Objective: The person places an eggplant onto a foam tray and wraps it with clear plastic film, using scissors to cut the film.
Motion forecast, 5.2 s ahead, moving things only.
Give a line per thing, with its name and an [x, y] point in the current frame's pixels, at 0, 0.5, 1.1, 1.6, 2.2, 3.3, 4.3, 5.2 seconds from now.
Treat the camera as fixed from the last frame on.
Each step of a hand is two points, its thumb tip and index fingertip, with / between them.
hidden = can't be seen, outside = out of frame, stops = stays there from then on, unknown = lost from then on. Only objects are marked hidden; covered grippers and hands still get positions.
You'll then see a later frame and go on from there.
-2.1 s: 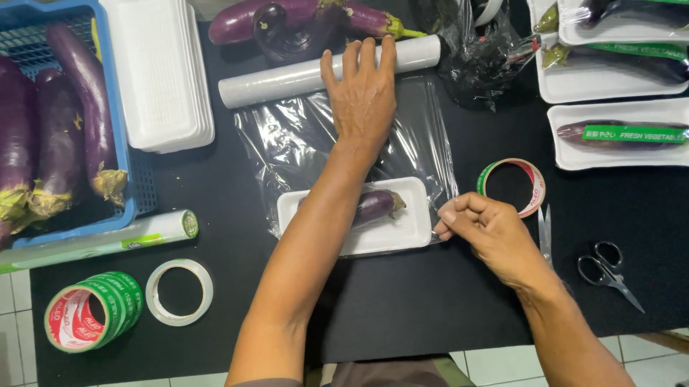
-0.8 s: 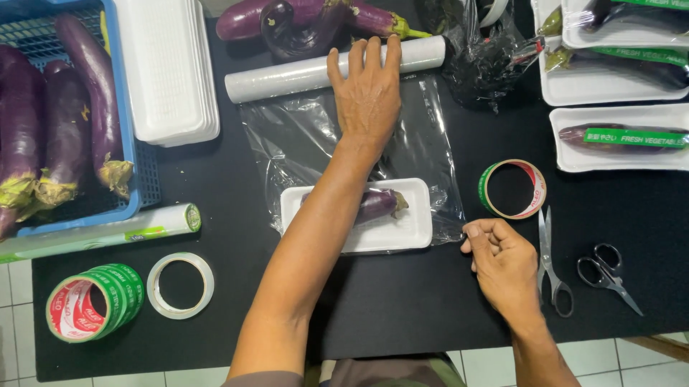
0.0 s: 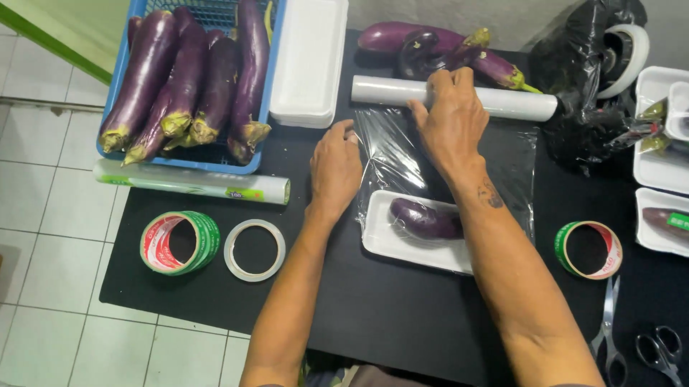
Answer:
left hand: [349, 138]/[351, 123] [368, 129]/[356, 128] [365, 170]/[367, 181] [364, 178]/[365, 184] [340, 216]/[342, 230] [335, 239]/[335, 229] [372, 256]/[388, 254] [345, 252]/[344, 259]
right hand: [411, 105]/[433, 91] [411, 103]/[434, 92] [409, 97]/[430, 85] [408, 99]/[426, 90] [407, 100]/[425, 90] [410, 99]/[428, 87] [502, 277]/[492, 293] [530, 279]/[527, 287]

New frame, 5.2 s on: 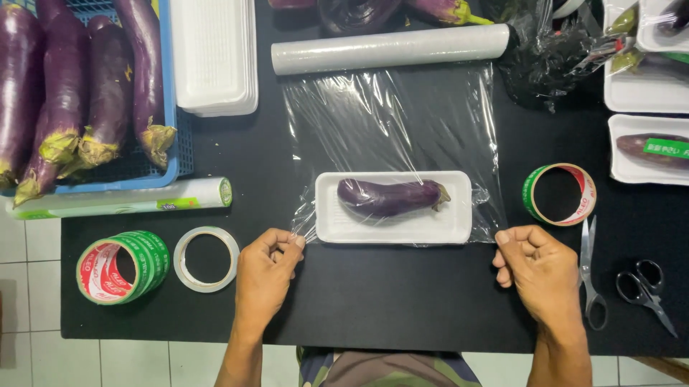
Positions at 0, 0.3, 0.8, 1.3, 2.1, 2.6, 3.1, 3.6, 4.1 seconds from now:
large black-handled scissors: [585, 274] [585, 274] [585, 274] [578, 274] [582, 168] [568, 145] [557, 145] [558, 143] [552, 145]
left hand: [300, 241]/[301, 247] [298, 244]/[302, 251] [290, 239]/[287, 234] [438, 47]/[460, 25] [425, 38]/[453, 15] [438, 53]/[449, 17] [471, 72]/[498, 75] [479, 92]/[474, 112] [494, 93]/[487, 110]
right hand: [499, 234]/[497, 243] [499, 235]/[498, 244] [565, 272]/[563, 271] [560, 315]/[605, 291] [613, 198]/[612, 161] [602, 173]/[592, 129] [583, 172]/[573, 133] stops

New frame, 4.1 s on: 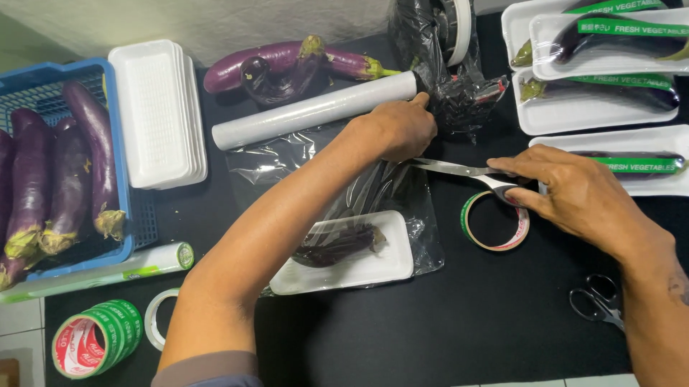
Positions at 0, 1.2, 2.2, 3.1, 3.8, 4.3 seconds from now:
large black-handled scissors: [481, 174] [464, 167] [438, 169] [426, 174] [415, 176] [407, 173]
left hand: [417, 134]/[420, 147] [421, 152]/[420, 157] [428, 154]/[427, 149] [340, 93]/[351, 87] [372, 113]/[368, 120] [375, 123]/[378, 134]
right hand: [508, 200]/[490, 161] [485, 185]/[462, 175] [458, 187]/[440, 179] [442, 194]/[429, 189] [433, 193]/[421, 189] [426, 191]/[412, 182]

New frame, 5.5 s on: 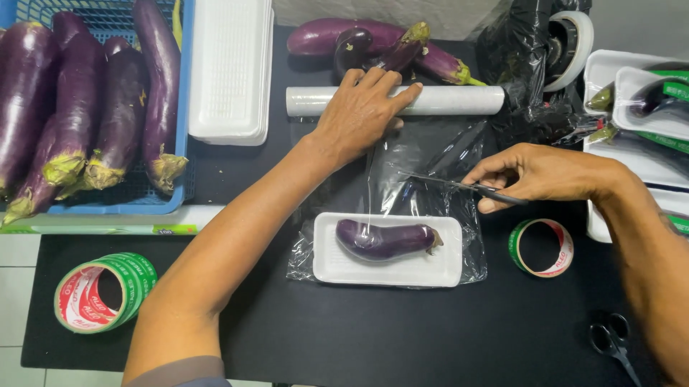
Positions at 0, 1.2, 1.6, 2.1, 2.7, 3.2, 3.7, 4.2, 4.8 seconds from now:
large black-handled scissors: [468, 187] [420, 181] [406, 180] [380, 182] [351, 179] [327, 179] [305, 180] [402, 229] [535, 339]
left hand: [397, 118]/[417, 85] [397, 135]/[418, 84] [357, 95]/[386, 86] [352, 92]/[379, 86] [358, 92]/[382, 88] [358, 91]/[380, 92] [360, 88]/[382, 90] [355, 100]/[376, 83] [336, 111]/[367, 80]
right hand: [481, 210]/[460, 198] [438, 199]/[421, 190] [427, 201]/[411, 189] [404, 198]/[391, 193] [377, 200]/[368, 196] [350, 200]/[347, 195] [329, 201]/[329, 195] [447, 261]/[443, 216] [558, 361]/[560, 343]

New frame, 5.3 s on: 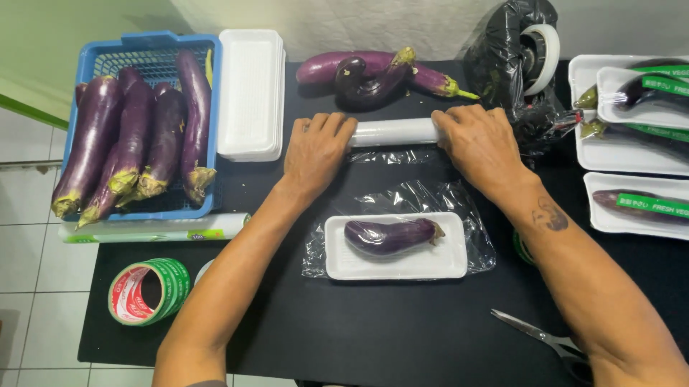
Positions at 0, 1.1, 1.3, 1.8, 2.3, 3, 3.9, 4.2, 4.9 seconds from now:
sheet of clear plastic film: [398, 230] [401, 251] [405, 312] [388, 318] [388, 318] [387, 313] [391, 299] [390, 288] [390, 284]
white foam tray with an eggplant: [395, 246] [395, 246] [395, 246] [395, 246] [395, 246] [395, 246] [395, 246] [395, 246] [391, 232]
large black-handled scissors: [549, 339] [549, 339] [549, 339] [539, 343] [559, 326] [561, 328] [553, 329] stops
left hand: [340, 146]/[351, 125] [309, 261]/[311, 231] [309, 348]/[321, 336] outside/[321, 381] [296, 270]/[296, 247] [312, 243]/[310, 223] [308, 226]/[313, 208] [306, 216]/[309, 198] [328, 234]/[315, 242]
right hand: [442, 140]/[435, 118] [513, 283]/[514, 280] [507, 375]/[492, 365] [519, 353]/[532, 315] [556, 316]/[564, 313] [557, 310]/[573, 311] [470, 213]/[466, 207] [471, 202]/[467, 197] [456, 228]/[464, 234]

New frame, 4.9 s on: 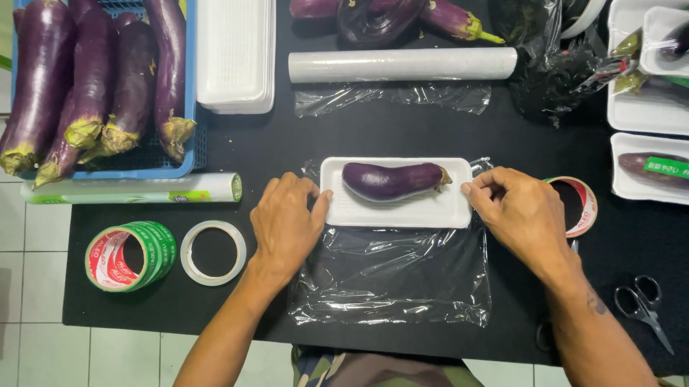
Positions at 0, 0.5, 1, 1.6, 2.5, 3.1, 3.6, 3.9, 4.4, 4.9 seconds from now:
sheet of clear plastic film: [391, 247] [391, 247] [391, 246] [388, 235] [388, 233] [389, 232] [395, 244] [390, 249] [394, 244] [398, 242]
white foam tray with an eggplant: [396, 192] [395, 218] [393, 208] stops
left hand: [327, 194]/[312, 202] [324, 222]/[311, 232] [335, 168]/[336, 138] [332, 149]/[337, 144] [475, 157]/[464, 155] [468, 142]/[461, 152] [319, 134]/[314, 120] [303, 168]/[300, 141] [308, 282]/[286, 245] [298, 319]/[286, 281]
right hand: [468, 189]/[476, 196] [468, 216]/[478, 227] [413, 163]/[409, 154] [417, 147]/[420, 156] [482, 285]/[498, 314] [488, 307]/[492, 329] [467, 249]/[468, 245] [326, 156]/[321, 149] [299, 163]/[310, 166] [300, 156]/[310, 161]

